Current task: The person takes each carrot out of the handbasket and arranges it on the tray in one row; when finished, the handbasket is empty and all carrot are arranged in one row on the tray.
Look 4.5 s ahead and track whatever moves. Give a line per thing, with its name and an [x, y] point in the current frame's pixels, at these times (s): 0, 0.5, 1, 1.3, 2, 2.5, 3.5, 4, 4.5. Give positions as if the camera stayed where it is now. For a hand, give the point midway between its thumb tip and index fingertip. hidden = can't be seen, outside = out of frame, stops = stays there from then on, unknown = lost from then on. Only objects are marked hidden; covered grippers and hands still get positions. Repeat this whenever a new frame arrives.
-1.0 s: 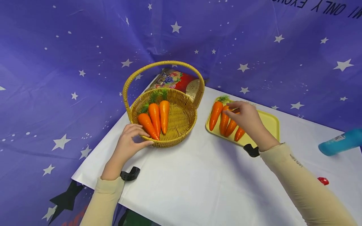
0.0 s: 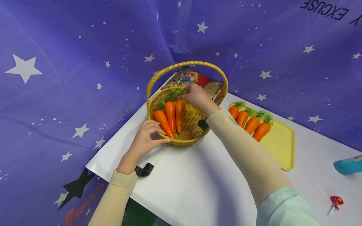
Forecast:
orange carrot with green top: [180, 115] [179, 117] [180, 116] [181, 115] [189, 109] [222, 123] [283, 136] [274, 139] [273, 138]
right hand: [179, 94] [179, 103] [179, 105] [180, 105] [187, 94] [220, 106] [290, 126] [281, 132] [284, 129]

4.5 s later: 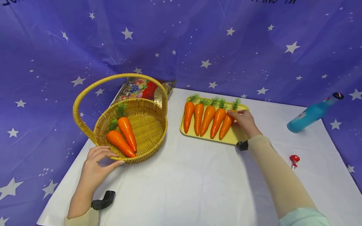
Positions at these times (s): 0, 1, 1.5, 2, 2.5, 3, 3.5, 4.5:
orange carrot with green top: [127, 132] [127, 132] [128, 133] [128, 134] [126, 125] [130, 120] [161, 133] [241, 121]
right hand: [234, 111] [124, 113] [123, 126] [120, 129] [119, 118] [121, 108] [152, 121] [243, 109]

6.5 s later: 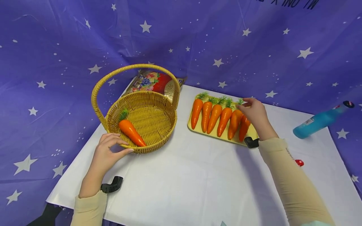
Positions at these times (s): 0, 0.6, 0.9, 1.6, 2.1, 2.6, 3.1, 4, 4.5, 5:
orange carrot with green top: [131, 132] [131, 132] [131, 132] [131, 133] [131, 133] [132, 131] [132, 125] [142, 111] [163, 113] [199, 113]
right hand: [239, 102] [164, 105] [134, 108] [127, 125] [124, 128] [125, 127] [125, 119] [136, 101] [158, 102] [198, 102]

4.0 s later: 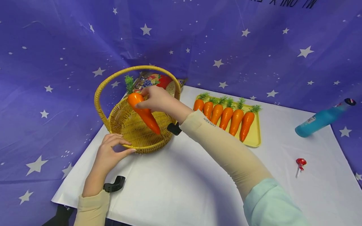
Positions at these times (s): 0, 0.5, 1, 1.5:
orange carrot with green top: [144, 112] [165, 114] [202, 113] [250, 111]
right hand: [137, 102] [159, 103] [199, 103] [251, 99]

